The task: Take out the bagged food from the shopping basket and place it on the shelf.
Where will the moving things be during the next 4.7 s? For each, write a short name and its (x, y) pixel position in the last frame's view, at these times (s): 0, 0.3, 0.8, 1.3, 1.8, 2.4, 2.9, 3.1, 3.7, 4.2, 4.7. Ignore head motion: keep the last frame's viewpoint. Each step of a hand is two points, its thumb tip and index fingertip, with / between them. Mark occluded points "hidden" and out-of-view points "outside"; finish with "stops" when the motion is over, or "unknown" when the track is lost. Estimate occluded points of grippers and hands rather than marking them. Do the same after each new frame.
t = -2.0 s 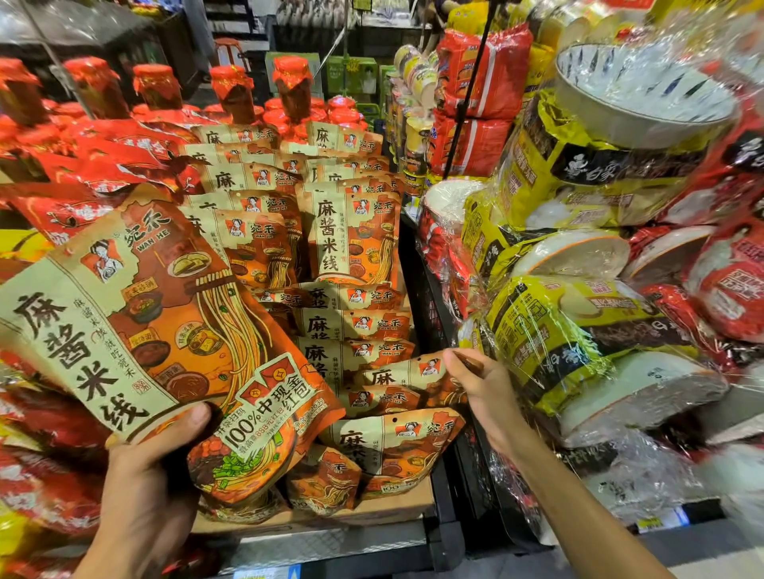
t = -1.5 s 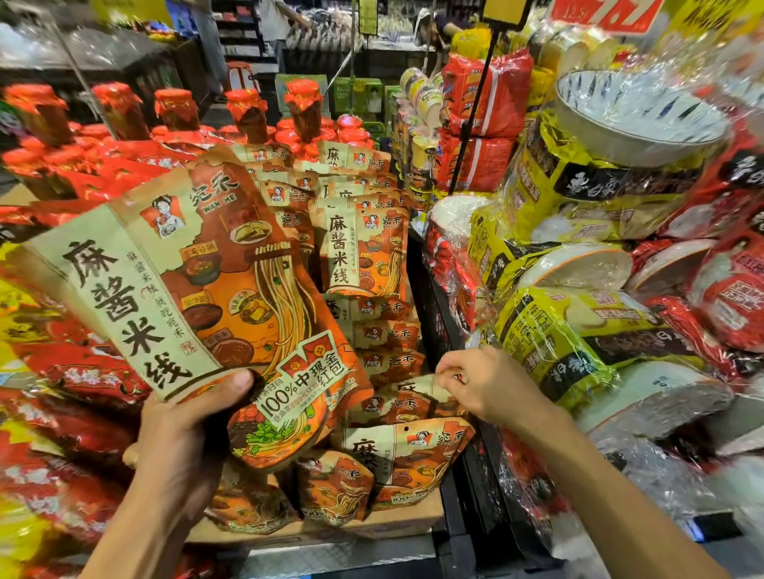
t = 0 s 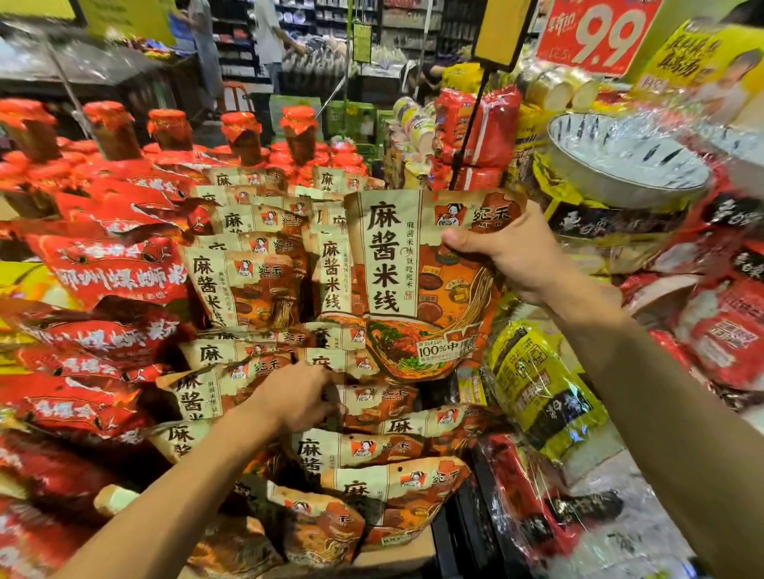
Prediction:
orange and cream rice noodle bag: (432, 281) (409, 321) (396, 372) (415, 392) (407, 398) (404, 398) (419, 392) (419, 392) hidden hidden hidden
left hand: (348, 407)/(348, 392) (347, 405)/(331, 416) (351, 428)/(349, 399) (353, 427)/(351, 396) (350, 427)/(350, 395) (344, 406)/(334, 376) (307, 331)/(294, 293) (277, 340)/(254, 294) outside unknown
right hand: (446, 241)/(452, 221) (420, 286)/(419, 270) (404, 347)/(403, 349) (409, 373)/(399, 370) (397, 377)/(396, 368) (387, 371)/(401, 372) (387, 311)/(403, 280) (373, 312)/(386, 273) outside/(174, 488) unknown

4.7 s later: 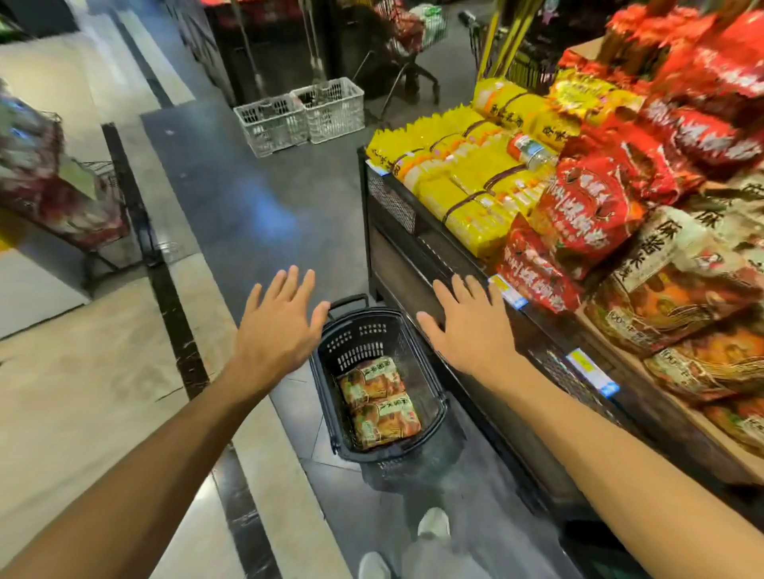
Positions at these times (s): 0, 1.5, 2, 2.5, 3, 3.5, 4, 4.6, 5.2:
orange and cream rice noodle bag: (371, 383) (371, 383) (372, 383) (373, 383) (370, 356) (381, 254) (435, 101) outside outside
orange and cream rice noodle bag: (386, 421) (386, 421) (383, 430) (380, 438) (389, 411) (442, 324) (557, 227) outside outside
right hand: (421, 313)/(440, 286) (390, 406)/(412, 407) unknown

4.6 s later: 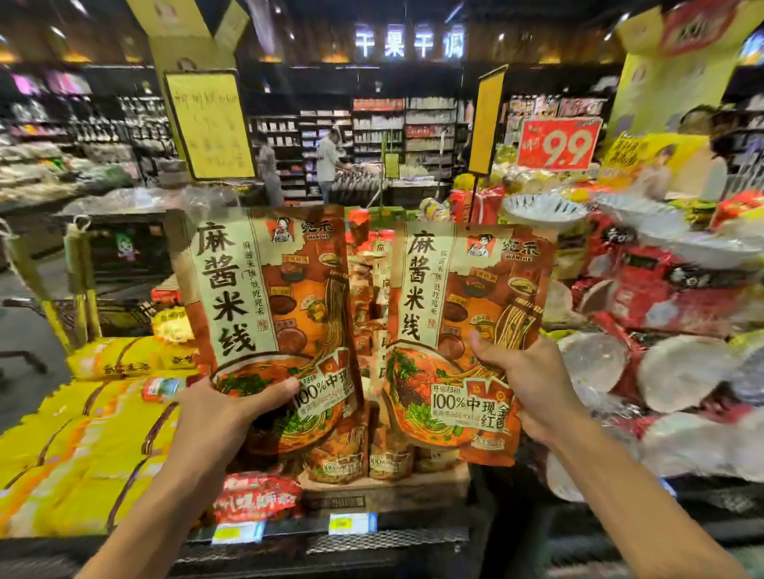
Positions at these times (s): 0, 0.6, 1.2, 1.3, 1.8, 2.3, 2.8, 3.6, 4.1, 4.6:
orange and cream rice noodle bag: (272, 328) (346, 268) (333, 253) (329, 254) (333, 261) (334, 263) (338, 267) (340, 272) (333, 275) (343, 274)
orange and cream rice noodle bag: (466, 338) (508, 281) (452, 257) (445, 259) (430, 276) (421, 305) (417, 318) stops
left hand: (304, 386)/(286, 365) (371, 310)/(356, 296) (354, 284)/(346, 279) (351, 285)/(344, 280) (355, 288)/(349, 286) (355, 286)/(349, 286) (363, 286)/(351, 292) (362, 291)/(351, 295) (355, 296)/(347, 299) (363, 298)/(353, 306)
right hand: (472, 337)/(471, 327) (503, 285)/(505, 278) (456, 263)/(457, 259) (450, 265)/(451, 259) (436, 280)/(435, 274) (428, 315)/(432, 311) (427, 319)/(426, 318) (415, 327)/(417, 327) (431, 322)/(432, 329) (439, 330)/(443, 338)

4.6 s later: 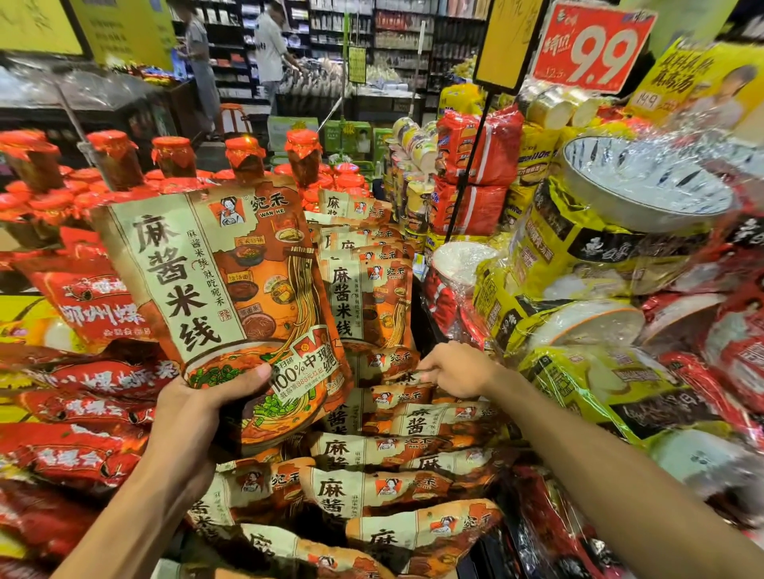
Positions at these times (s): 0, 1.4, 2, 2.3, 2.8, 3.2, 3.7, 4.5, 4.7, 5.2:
orange and cream rice noodle bag: (233, 310) (410, 244) (412, 320) (427, 331) (433, 336) (436, 341) (427, 355) (430, 362) (422, 371) (438, 370)
left hand: (275, 375)/(259, 372) (398, 370)/(363, 322) (379, 386)/(377, 364) (380, 372)/(372, 359) (365, 354)/(369, 361) (338, 362)/(356, 354) (381, 369)/(379, 361) (373, 362)/(359, 380) (376, 361)/(369, 379) (376, 349)/(364, 367)
right hand: (423, 372)/(430, 393) (434, 209)/(437, 197) (420, 291)/(422, 289) (436, 308)/(445, 310) (442, 320)/(454, 316) (445, 328)/(447, 329) (439, 344)/(436, 342) (444, 348)/(444, 357) (435, 368)/(432, 379) (423, 345)/(437, 361)

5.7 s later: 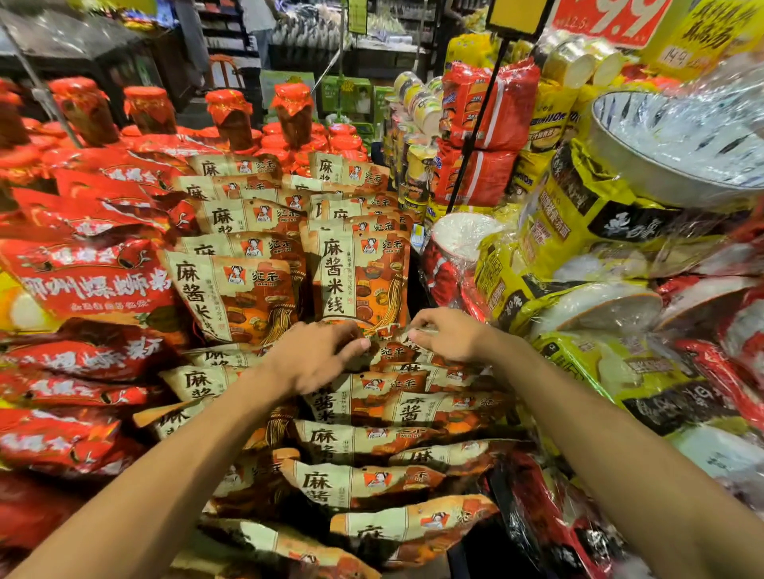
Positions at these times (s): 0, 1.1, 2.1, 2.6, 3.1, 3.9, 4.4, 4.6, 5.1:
orange and cream rice noodle bag: (382, 355) (360, 360) (347, 351) stops
orange and cream rice noodle bag: (363, 278) (363, 278) (361, 293) (362, 296) (353, 304) (348, 293) stops
left hand: (370, 339)/(361, 330) (352, 370)/(334, 377) (296, 285)/(295, 261) (278, 297)/(267, 266) (286, 279)/(262, 264) (256, 265)/(244, 264) stops
right hand: (409, 332)/(412, 337) (420, 349)/(416, 345) (341, 262)/(345, 226) (335, 284)/(348, 251) (329, 295)/(331, 279) (331, 215)/(335, 222) (347, 241)/(346, 234) (346, 227)/(345, 227) (339, 220)/(366, 237)

